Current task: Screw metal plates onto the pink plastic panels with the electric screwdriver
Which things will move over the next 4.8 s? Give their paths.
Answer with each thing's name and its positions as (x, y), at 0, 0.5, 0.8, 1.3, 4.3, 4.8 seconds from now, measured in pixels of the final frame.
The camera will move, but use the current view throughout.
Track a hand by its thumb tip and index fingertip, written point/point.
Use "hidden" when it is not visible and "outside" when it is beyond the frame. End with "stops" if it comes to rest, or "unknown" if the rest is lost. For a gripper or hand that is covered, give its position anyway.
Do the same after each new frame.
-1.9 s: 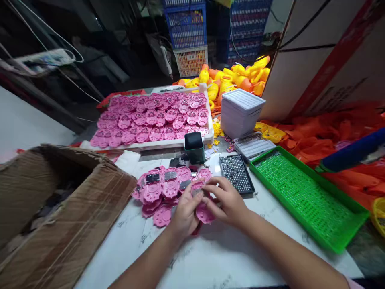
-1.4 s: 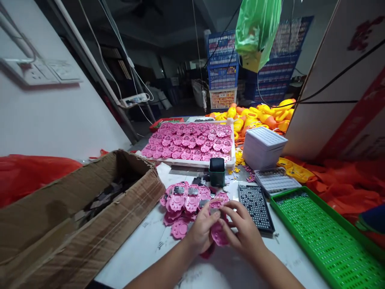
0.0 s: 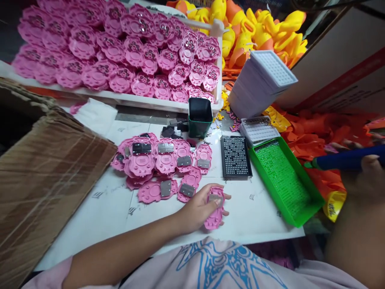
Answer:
pink plastic panel with metal plate: (214, 208) (221, 214) (232, 213) (228, 207) (226, 203) (228, 207)
blue electric screwdriver: outside (372, 152) (359, 151) (307, 147) hidden (265, 187)
left hand: (226, 200)/(221, 192) (234, 206)/(228, 197) (243, 205)/(236, 196) (240, 199)/(234, 193) (236, 191)/(233, 189) (239, 194)/(235, 192)

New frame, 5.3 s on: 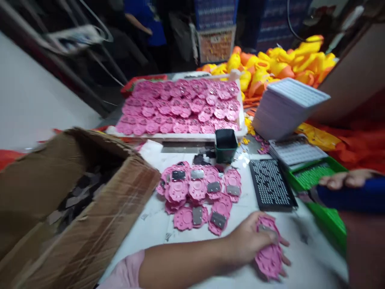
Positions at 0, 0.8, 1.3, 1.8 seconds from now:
pink plastic panel with metal plate: (268, 247) (269, 244) (269, 240) (268, 238)
blue electric screwdriver: (343, 215) (373, 182) (358, 204) (341, 227)
left hand: (281, 242)/(271, 227) (282, 237)/(272, 229) (281, 230)/(270, 226) (280, 227)/(272, 222)

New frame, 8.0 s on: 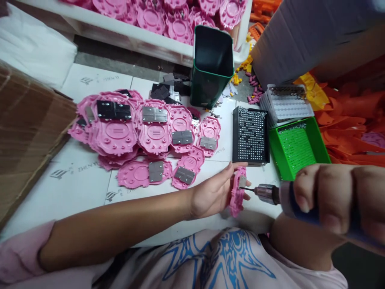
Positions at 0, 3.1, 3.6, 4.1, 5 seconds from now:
pink plastic panel with metal plate: (239, 191) (233, 190) (233, 191) (239, 195) (211, 149)
left hand: (236, 162)/(247, 167) (242, 182)/(242, 175) (248, 186)/(242, 177) (245, 185)/(244, 176) (212, 149)/(222, 133)

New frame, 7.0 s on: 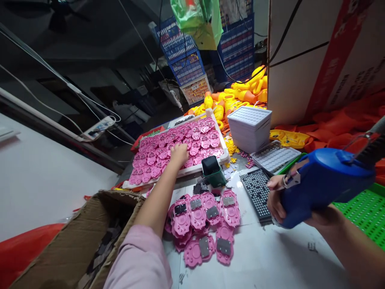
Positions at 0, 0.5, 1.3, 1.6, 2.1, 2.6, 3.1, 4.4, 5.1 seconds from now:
blue electric screwdriver: (325, 183) (324, 184) (323, 185) (324, 183) (323, 185) (336, 179) (328, 175) (324, 176) (324, 179)
pink plastic panel: hidden hidden hidden hidden (178, 147) (205, 175) (258, 252) (270, 265) (270, 265)
left hand: (190, 151)/(187, 147) (189, 151)/(188, 147) (190, 153)/(188, 149) (189, 153)/(187, 148) (187, 148)/(184, 144) (202, 197)/(209, 193) (259, 288)/(269, 285) (201, 187)/(195, 185) (262, 240)/(263, 239)
right hand: (325, 221)/(276, 184) (309, 213)/(268, 193) (322, 222)/(270, 185) (319, 224)/(273, 186) (321, 223)/(269, 189) (332, 222)/(280, 186) (337, 225)/(276, 186) (331, 217)/(275, 183) (327, 219)/(276, 185)

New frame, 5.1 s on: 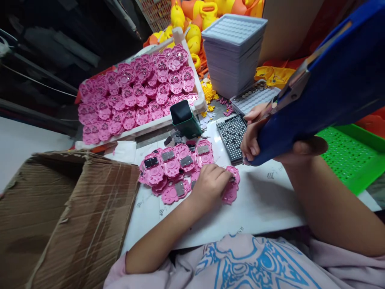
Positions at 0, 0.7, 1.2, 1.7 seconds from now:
blue electric screwdriver: (322, 92) (326, 85) (289, 100) (275, 116)
small gray metal plate: (230, 178) (234, 187) stops
left hand: (230, 177)/(231, 176) (233, 188)/(235, 186) (235, 192)/(238, 185) (233, 189)/(236, 186)
right hand: (304, 146)/(251, 118) (308, 96)/(287, 75) (284, 103)/(267, 87) (279, 104)/(267, 89)

